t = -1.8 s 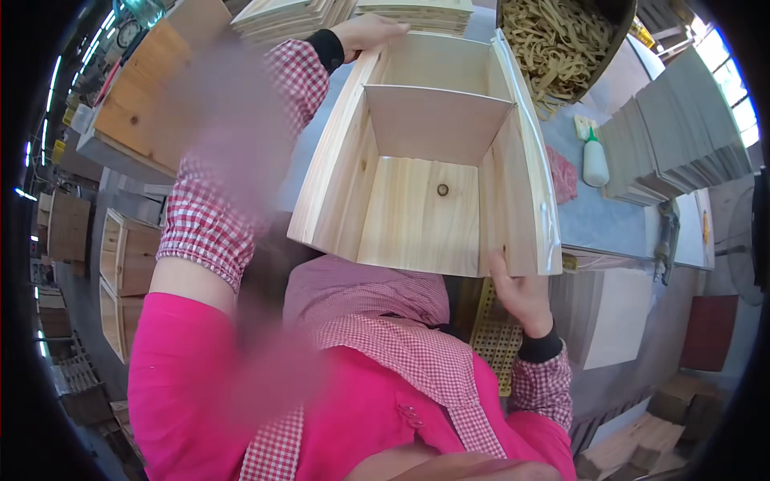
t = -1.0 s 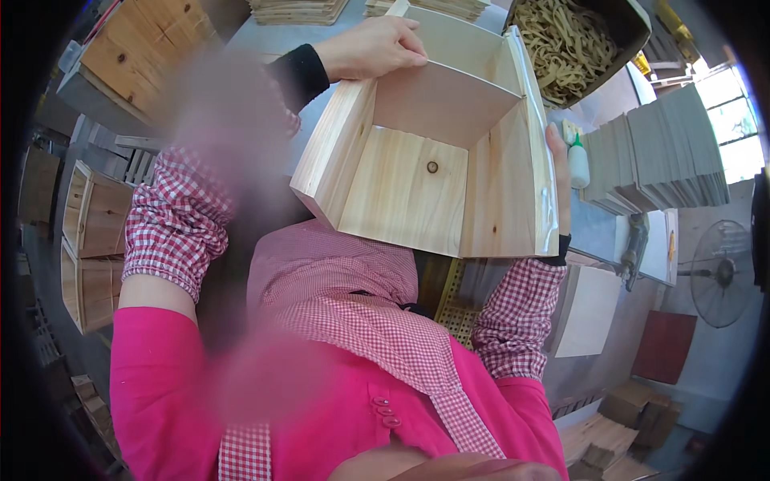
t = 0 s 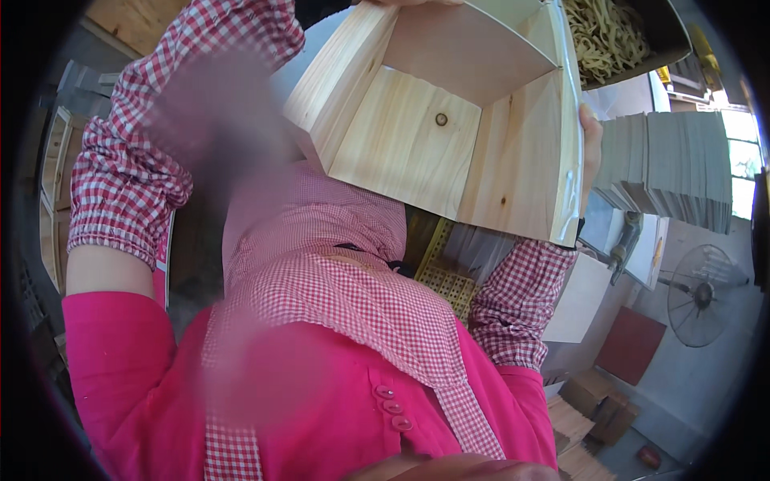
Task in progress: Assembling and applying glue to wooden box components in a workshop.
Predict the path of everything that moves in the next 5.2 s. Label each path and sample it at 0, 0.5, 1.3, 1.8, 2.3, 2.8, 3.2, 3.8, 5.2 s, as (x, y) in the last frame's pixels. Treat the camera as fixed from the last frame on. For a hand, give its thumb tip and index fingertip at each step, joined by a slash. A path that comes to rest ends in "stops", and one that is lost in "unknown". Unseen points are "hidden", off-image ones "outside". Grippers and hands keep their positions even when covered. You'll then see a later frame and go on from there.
tapered wooden box: (445, 106) (449, 111) (460, 100) (448, 91) (439, 81) (427, 88) (231, 171) (231, 171) (396, 82)
framed wooden side panel: hidden hidden (215, 47) (215, 47) (215, 47) (216, 63) outside outside (429, 10)
left hand: outside (456, 1)/(443, 5) outside (378, 17)/(397, 19) (342, 6)/(366, 7) (148, 114)/(163, 98) unknown
right hand: (585, 111)/(559, 108) (588, 116)/(559, 102) (578, 171)/(555, 131) (541, 169)/(529, 144) (522, 145)/(514, 132) (571, 189)/(564, 168) (453, 415)/(557, 437) (526, 187)/(502, 108) (524, 188)/(568, 150)

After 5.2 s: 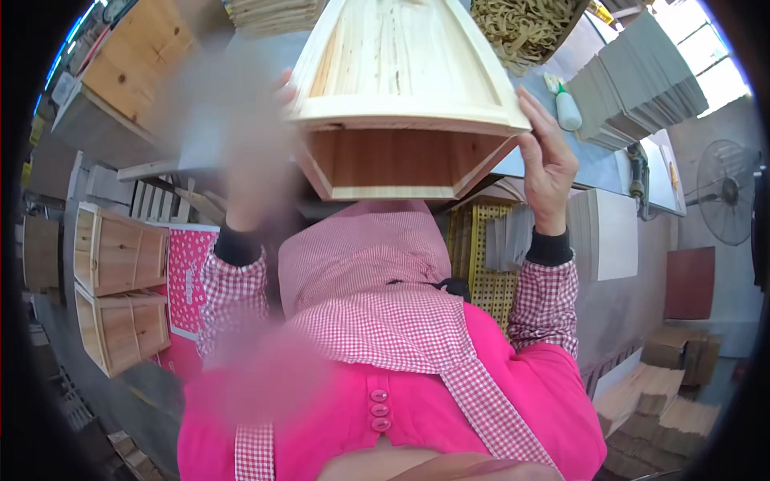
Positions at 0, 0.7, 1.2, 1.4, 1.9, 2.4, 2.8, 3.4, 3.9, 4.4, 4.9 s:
tapered wooden box: (403, 108) (394, 66) (398, 121) (398, 121) (398, 121) (398, 121) (398, 121) (398, 121) (385, 73) (400, 96) (402, 83)
framed wooden side panel: (403, 58) (393, 45) (395, 75) (395, 75) (395, 75) (395, 75) (395, 75) (395, 75) (383, 50) (379, 54) (399, 55)
tan rubber band: hidden hidden (561, 83) (511, 225) (384, 283) (391, 228) (396, 96) (348, 114) (387, 72) (358, 72) (393, 37)
left hand: (287, 124)/(292, 93) (232, 159)/(245, 136) (359, 273)/(363, 259) (415, 291)/(418, 248) (345, 312)/(331, 312) (292, 230)/(288, 228) (294, 190)/(303, 172) (499, 146)/(534, 115) (512, 142)/(521, 121) (335, 166)/(325, 113) (305, 123)/(310, 86)
right hand: (510, 139)/(524, 101) (481, 50)/(483, 49) (551, 85)/(549, 87) (507, 223)/(506, 219) (438, 280)/(442, 286) (530, 212)/(533, 219) (490, 158)/(495, 158) (507, 135)/(503, 131) (463, 63)/(461, 61) (361, 81)/(356, 69) outside

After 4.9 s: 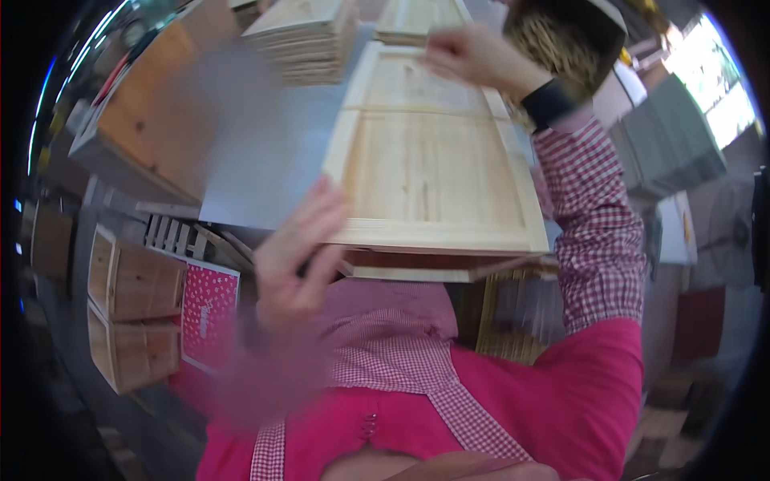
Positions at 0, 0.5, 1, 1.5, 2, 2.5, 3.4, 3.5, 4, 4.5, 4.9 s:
tapered wooden box: (431, 174) (413, 155) (423, 172) (430, 197) (430, 197) (430, 197) (430, 197) (420, 167) (420, 187) (399, 108) (394, 125)
framed wooden side panel: (431, 150) (420, 136) (424, 156) (428, 173) (428, 173) (428, 173) (428, 173) (421, 142) (424, 168) (399, 205) (402, 188)
tan rubber band: (421, 112) (421, 112) (421, 112) (421, 112) (421, 112) (421, 112) (421, 112) (421, 112) (428, 140) (397, 236) (408, 235)
tan rubber band: hidden hidden (555, 50) (531, 54) (392, 351) (402, 294) (432, 223) (432, 223) (430, 246) (392, 369) (406, 312)
left hand: (339, 246)/(343, 211) (305, 238)/(310, 205) (324, 270)/(325, 229) (317, 307)/(288, 243) (335, 394)/(321, 382) (317, 292)/(325, 282) (326, 85)/(340, 99) (354, 66)/(373, 86) (382, 88)/(366, 112) (282, 68)/(282, 67) (293, 109)/(294, 105)
right hand: (432, 78)/(453, 72) (506, 94)/(511, 92) (551, 46)/(553, 52) (553, 41)/(548, 43) (456, 360)/(479, 352) (503, 297)/(506, 297) (540, 111)/(527, 107) (504, 87)/(492, 92) (475, 91)/(481, 114) (508, 110)/(563, 57) (473, 141)/(533, 95)

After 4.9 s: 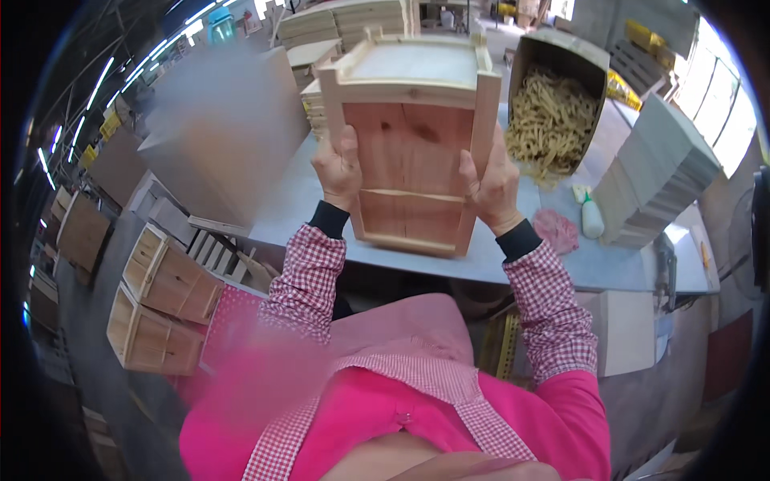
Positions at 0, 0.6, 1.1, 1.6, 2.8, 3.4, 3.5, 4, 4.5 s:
tapered wooden box: (411, 144) (414, 157) (413, 158) (439, 236) (428, 193) (388, 149) (388, 139) (421, 98) (399, 74)
framed wooden side panel: (409, 168) (399, 170) (417, 173) (444, 260) (437, 215) (388, 177) (411, 170) (494, 78) (474, 70)
tan rubber band: (411, 196) (409, 200) (421, 194) (448, 256) (426, 228) (387, 198) (396, 195) hidden hidden
tan rubber band: (407, 242) (428, 244) (445, 222) hidden (386, 286) (340, 226) hidden hidden hidden
left hand: (348, 129)/(348, 131) (482, 78)/(476, 40) (498, 89)/(498, 83) (527, 101)/(523, 78) (392, 166)/(388, 169) (365, 48)/(374, 51) (354, 57)/(358, 64) (309, 54)/(308, 61) (371, 20)/(382, 36)
right hand: (463, 153)/(497, 115) (480, 169)/(474, 183) (480, 135)/(479, 147) unknown

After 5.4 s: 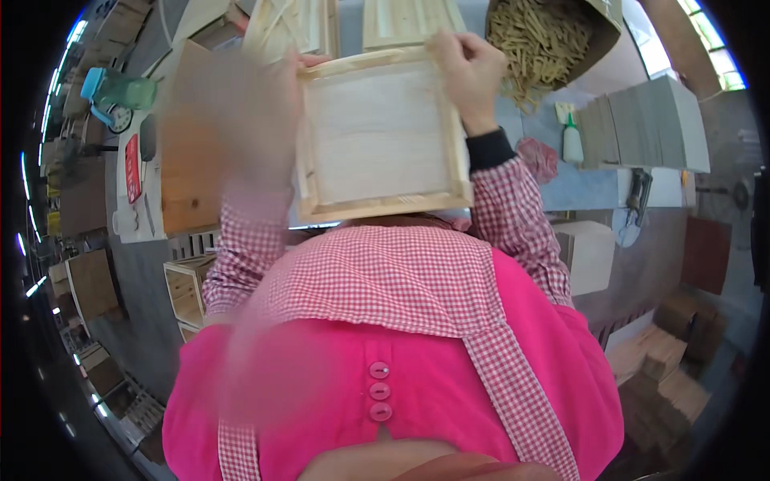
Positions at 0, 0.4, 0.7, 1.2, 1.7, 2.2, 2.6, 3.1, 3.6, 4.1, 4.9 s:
tapered wooden box: (379, 135) (369, 147) (390, 175) (376, 188) (372, 164) (369, 155) (369, 155) (369, 155) (369, 155) (369, 155) (359, 163)
framed wooden side panel: (451, 126) (435, 126) (455, 146) (459, 154) (459, 140) (435, 140) (435, 140) (435, 140) (435, 140) (435, 140) (421, 152)
tan rubber band: hidden hidden hidden (552, 28) (566, 5) outside outside (381, 56) (354, 83) (366, 181) (366, 211)
left hand: (296, 51)/(322, 65) (279, 62)/(304, 75) (303, 87)/(330, 102) (309, 89)/(334, 103) (309, 83)/(321, 79) outside outside (347, 66)/(355, 32) (272, 128)/(246, 137) (286, 221)/(272, 210) (307, 227)/(289, 207)
right hand: (442, 36)/(439, 47) (508, 84)/(513, 80) (528, 110)/(528, 104) (544, 24)/(548, 32) outside/(552, 1) outside outside (382, 64)/(388, 59) (435, 83)/(464, 80) (471, 204)/(496, 186) (418, 227)/(431, 209)

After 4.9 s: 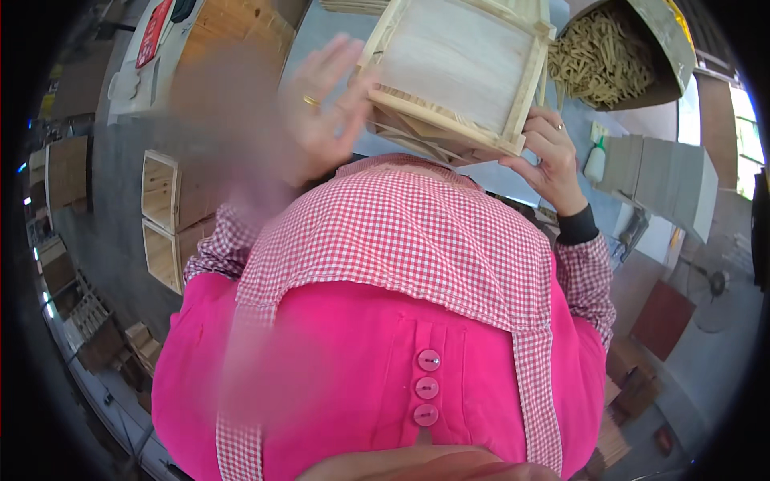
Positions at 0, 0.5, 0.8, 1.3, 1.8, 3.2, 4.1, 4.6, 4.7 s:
tapered wooden box: (455, 72) (447, 78) (440, 77) (435, 82) (471, 94) (438, 99) (476, 97) (488, 77) (492, 79)
tan rubber band: (439, 124) (548, 62) (488, 135) (427, 117) (474, 138) hidden (467, 142) (474, 117) (476, 120)
left hand: (381, 111)/(384, 75) (470, 144)/(479, 104) (459, 130)/(469, 97) outside (382, 127)/(393, 82) (433, 105)/(425, 65) (422, 34)/(425, 15) (405, 18)/(412, 16) outside
right hand: (499, 156)/(519, 143) (535, 95)/(554, 102) (469, 157)/(474, 160) (470, 189)/(462, 190) (571, 104)/(558, 85) (468, 177)/(462, 160) (560, 91)/(554, 71) (574, 83)/(567, 70) (594, 117)/(583, 115)

